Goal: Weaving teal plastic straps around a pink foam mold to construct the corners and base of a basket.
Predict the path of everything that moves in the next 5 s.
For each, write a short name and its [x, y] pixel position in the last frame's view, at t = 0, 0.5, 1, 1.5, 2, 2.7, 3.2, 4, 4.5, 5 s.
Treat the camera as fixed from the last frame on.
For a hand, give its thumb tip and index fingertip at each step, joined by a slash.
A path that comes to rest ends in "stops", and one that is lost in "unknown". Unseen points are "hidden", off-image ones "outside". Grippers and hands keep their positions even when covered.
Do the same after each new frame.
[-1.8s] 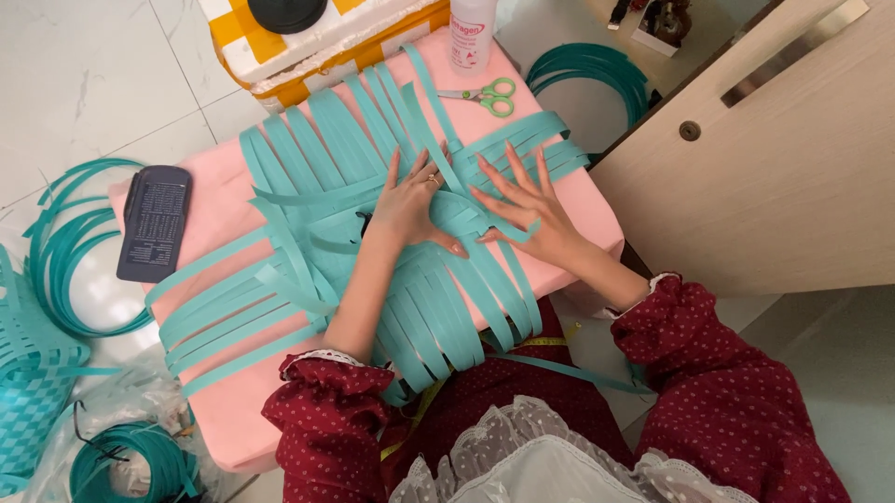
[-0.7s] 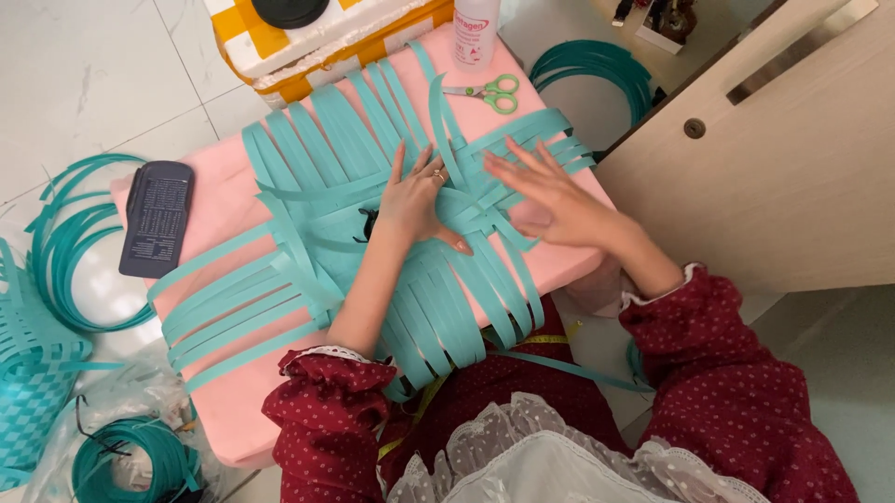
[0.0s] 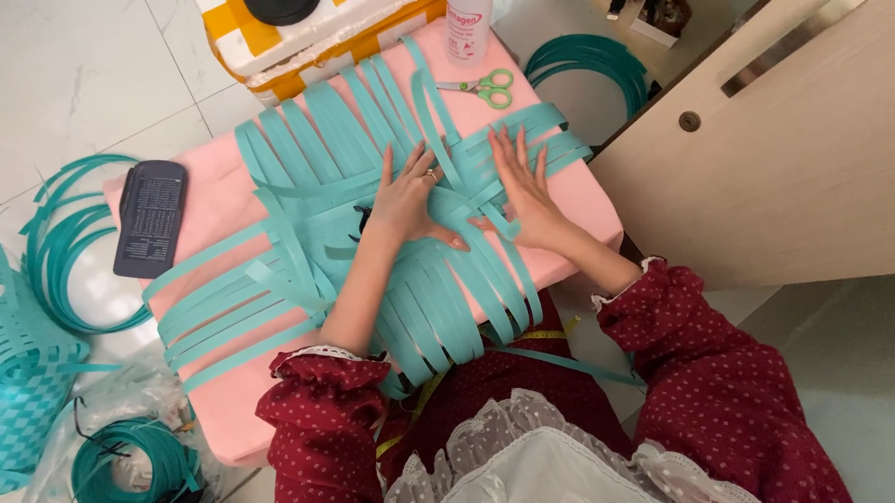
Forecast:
left hand: [463, 250]/[448, 160] [463, 246]/[450, 156] [470, 249]/[450, 159] [473, 250]/[451, 157] [470, 251]/[427, 135] [521, 338]/[513, 258] [254, 224]/[238, 180] [302, 217]/[296, 202] [258, 211]/[270, 218] [256, 213]/[269, 216]
right hand: [465, 222]/[488, 133] [466, 218]/[480, 139] [520, 232]/[507, 171] [480, 140]/[466, 116] [460, 155]/[443, 126] [459, 153]/[441, 123] [447, 141]/[444, 133] [440, 139]/[444, 124] [442, 130]/[444, 122] [449, 126]/[439, 120]

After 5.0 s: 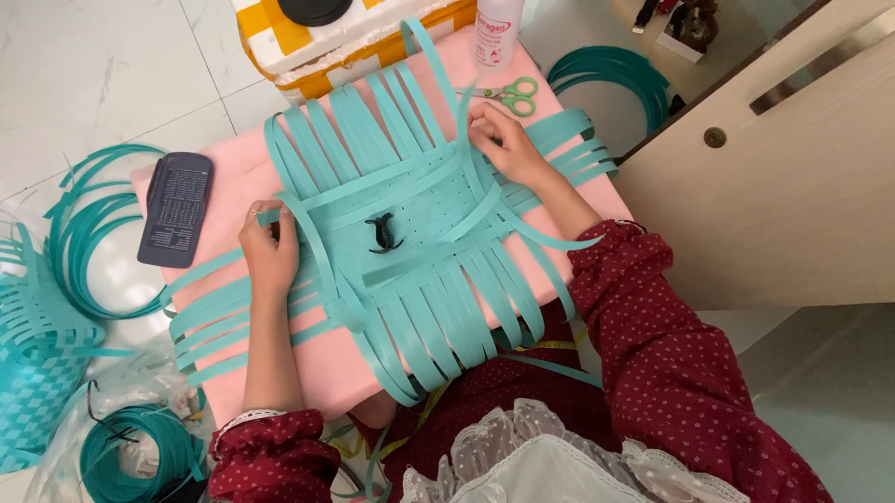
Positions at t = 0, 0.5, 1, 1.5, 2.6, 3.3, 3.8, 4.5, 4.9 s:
left hand: [279, 210]/[291, 213] [284, 216]/[292, 221] [286, 219]/[293, 225] [289, 221]/[290, 233] [191, 269]/[114, 278] [448, 262]/[426, 268] [415, 259]/[407, 278] [408, 265]/[394, 287] [409, 267]/[394, 287]
right hand: [471, 132]/[461, 126] [469, 138]/[460, 127] [463, 138]/[460, 127] [460, 146]/[457, 119] [478, 126]/[472, 110] [513, 220]/[504, 199] [512, 224]/[501, 203] [510, 218]/[514, 194] [494, 226]/[506, 193]

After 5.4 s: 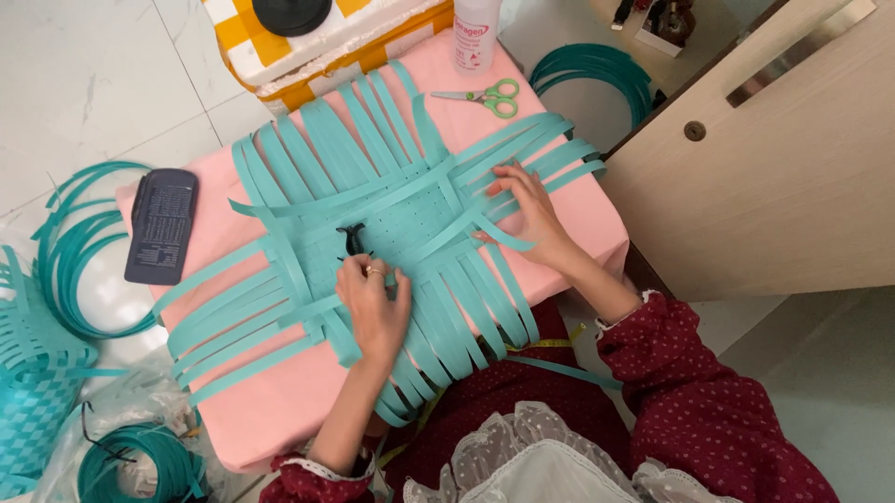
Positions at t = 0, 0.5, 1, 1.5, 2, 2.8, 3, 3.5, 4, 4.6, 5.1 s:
left hand: [389, 275]/[387, 292] [492, 290]/[480, 242] [490, 286]/[477, 244] [489, 286]/[482, 244] [487, 287]/[480, 242] [484, 286]/[479, 241] [485, 287]/[478, 240] [481, 289]/[477, 239] [475, 292]/[474, 242] [359, 400]/[358, 407] [333, 356]/[280, 279]
right hand: [475, 240]/[490, 194] [473, 243]/[485, 196] [487, 231]/[484, 196] [502, 232]/[495, 202] [507, 266]/[508, 239] [493, 260]/[478, 243] [497, 256]/[496, 253] [493, 251]/[508, 254] [478, 266]/[463, 236] [478, 278]/[470, 237] [487, 263]/[476, 240]

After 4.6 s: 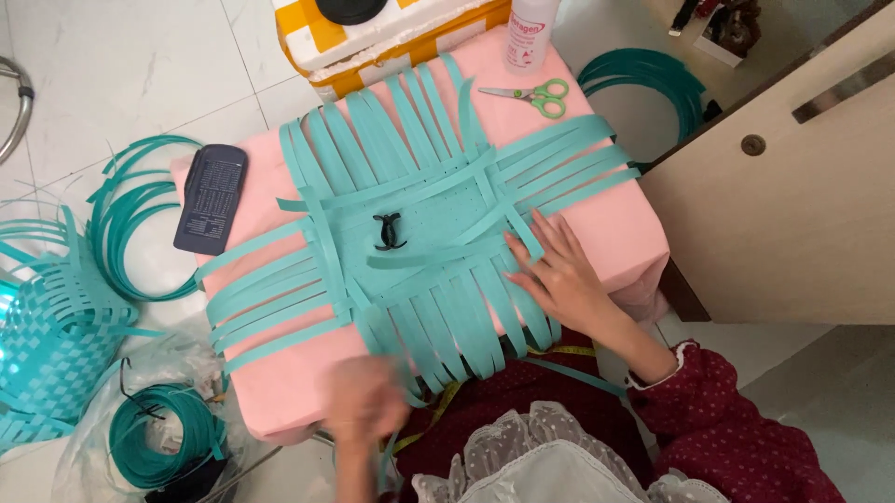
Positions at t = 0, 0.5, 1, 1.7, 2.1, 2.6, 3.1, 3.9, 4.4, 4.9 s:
left hand: [380, 387]/[379, 393] [362, 341]/[319, 262] [353, 327]/[294, 221] [357, 327]/[277, 212] [365, 313]/[326, 207] [370, 300]/[320, 214] [369, 307]/[323, 208] [354, 344]/[280, 227] [348, 355]/[268, 231] [347, 351]/[274, 235]
right hand: [510, 278]/[506, 237] [520, 264]/[512, 241] [513, 251]/[498, 163] [516, 231]/[495, 126] [467, 243]/[442, 176] [467, 240]/[448, 161] [473, 264]/[428, 172] [412, 256]/[361, 253] [330, 322]/[329, 298] [334, 322]/[325, 310]

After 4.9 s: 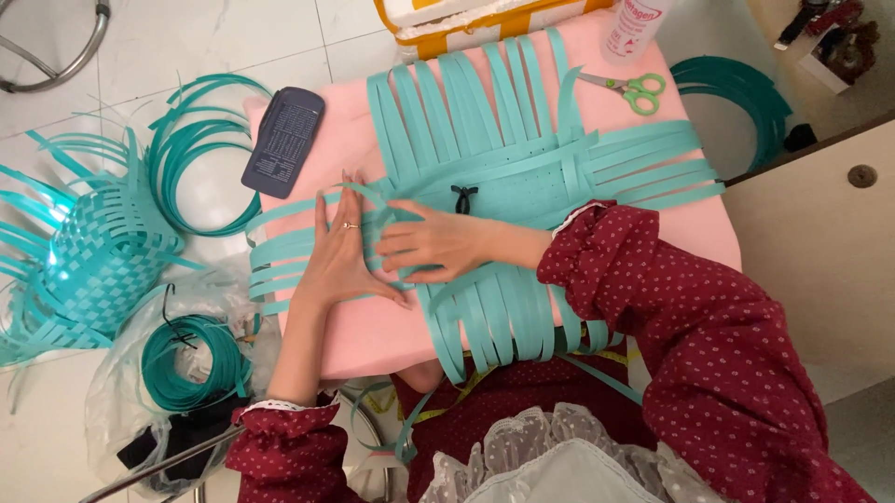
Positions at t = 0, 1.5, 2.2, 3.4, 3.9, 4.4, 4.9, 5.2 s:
teal woven strap basket base: [485, 203] [492, 197] [492, 200] [493, 197] [491, 198] [513, 202] [513, 197] [504, 199]
left hand: [404, 314]/[355, 185] [396, 309]/[334, 176] [409, 310]/[352, 179] [412, 296]/[363, 185] [404, 271]/[357, 183] [636, 250]/[657, 199] [634, 227]/[622, 128] [633, 241]/[610, 128]
right hand: [402, 282]/[394, 269] [383, 312]/[353, 194] [396, 302]/[361, 192] [401, 301]/[373, 195] [514, 237]/[476, 201] [653, 167]/[646, 136] [638, 169]/[629, 134] [617, 169]/[619, 132]

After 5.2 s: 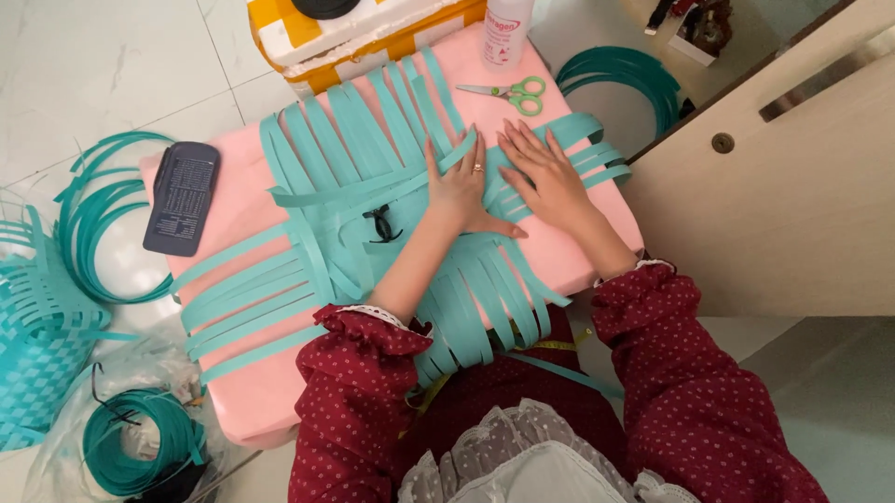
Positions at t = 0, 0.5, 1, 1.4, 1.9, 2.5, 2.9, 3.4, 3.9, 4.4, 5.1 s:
teal woven strap basket base: [400, 219] [400, 221] [398, 220] [395, 221] [392, 221] [393, 221] [390, 224] [391, 224] [386, 228] stops
left hand: [524, 239]/[483, 136] [526, 227]/[478, 142] [519, 235]/[476, 139] [517, 237]/[467, 142] [508, 239]/[468, 140] [493, 246]/[455, 128] [406, 188]/[384, 135] [482, 246]/[432, 162] [475, 257]/[405, 150] [469, 253]/[407, 168] [473, 250]/[410, 166]
right hand: [500, 173]/[493, 138] [500, 172]/[492, 136] [501, 173]/[492, 137] [500, 177]/[483, 146] [500, 243]/[474, 149] [502, 256]/[461, 148] [512, 240]/[458, 153] [513, 237]/[457, 156] [514, 236]/[462, 160] [510, 239]/[468, 152] [510, 240]/[471, 159]

